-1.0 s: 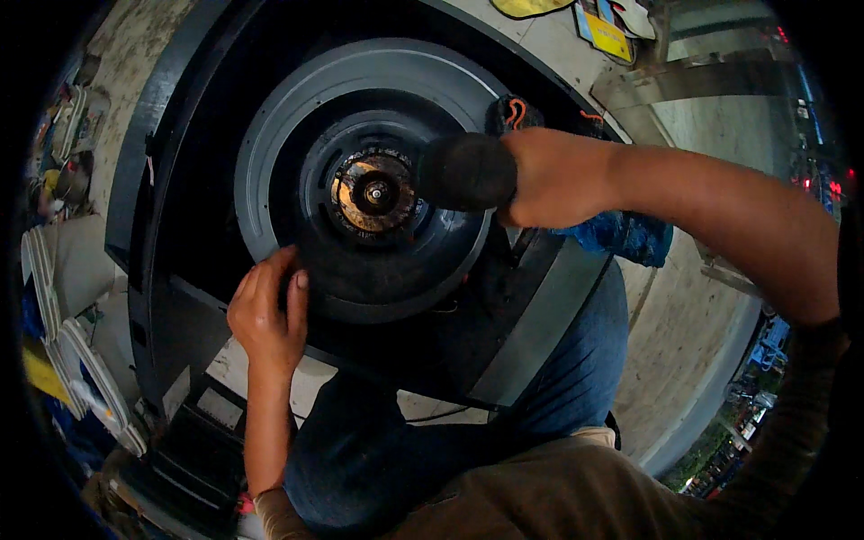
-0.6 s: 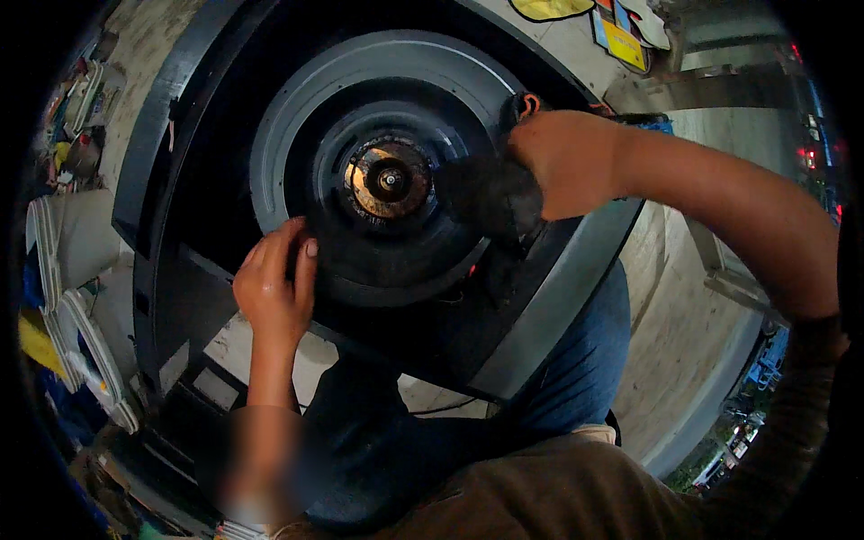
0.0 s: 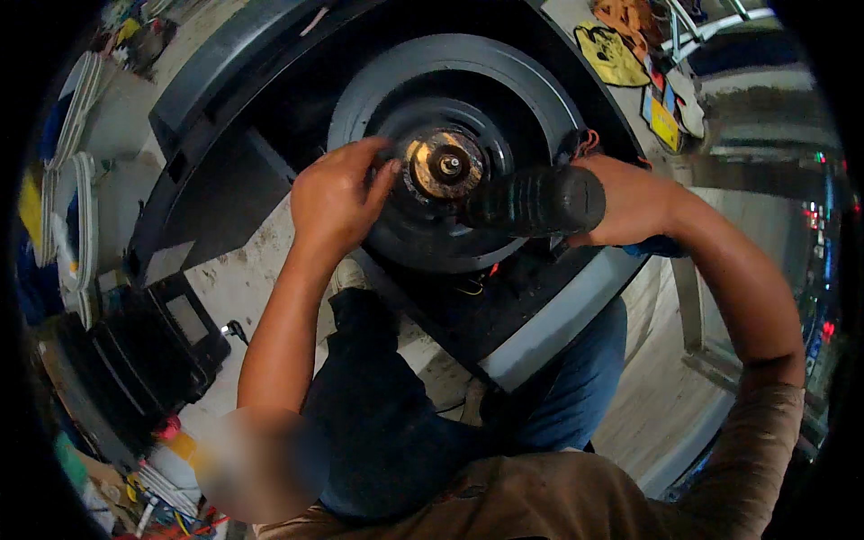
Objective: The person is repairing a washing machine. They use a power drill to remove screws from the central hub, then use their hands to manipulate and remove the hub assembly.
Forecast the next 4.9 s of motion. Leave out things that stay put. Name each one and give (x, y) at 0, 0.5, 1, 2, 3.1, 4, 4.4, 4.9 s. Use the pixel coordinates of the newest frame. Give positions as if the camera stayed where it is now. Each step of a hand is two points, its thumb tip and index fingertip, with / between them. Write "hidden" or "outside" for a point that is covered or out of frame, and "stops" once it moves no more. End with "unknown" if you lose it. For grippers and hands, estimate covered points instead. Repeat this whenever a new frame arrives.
black and blue cordless drill: (547, 201) (537, 195) (541, 196) (529, 217) (492, 143) (482, 150) (478, 154) (800, 229)
left hand: (392, 165)/(382, 146) (399, 165)/(388, 143) (399, 164)/(388, 143) (398, 163)/(389, 140) (351, 146)/(357, 124) (357, 146)/(362, 126) (358, 145)/(362, 126) (352, 152)/(355, 135)
right hand: (576, 240)/(560, 211) (561, 227)/(551, 205) (562, 232)/(551, 209) (550, 241)/(556, 214) (522, 183)/(503, 158) (511, 184)/(498, 160) (513, 175)/(508, 153) (780, 298)/(792, 220)

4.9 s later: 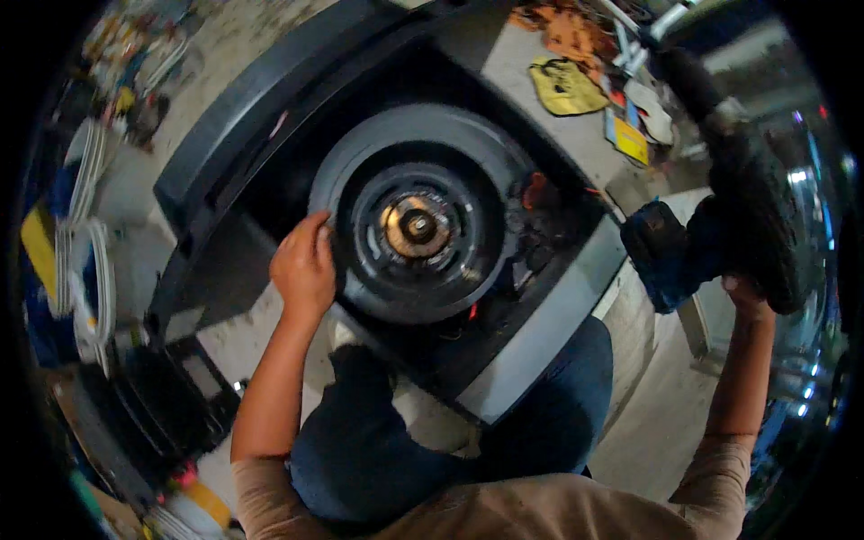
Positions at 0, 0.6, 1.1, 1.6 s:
black and blue cordless drill: (736, 202) (668, 287) (601, 206) (607, 209)
left hand: (322, 231)/(322, 216) (302, 233)/(304, 222) (304, 238)/(304, 230) (331, 242)/(331, 232)
right hand: (727, 280)/(727, 196) (691, 275)/(671, 268) (617, 181)/(603, 186) (624, 187)/(616, 194)

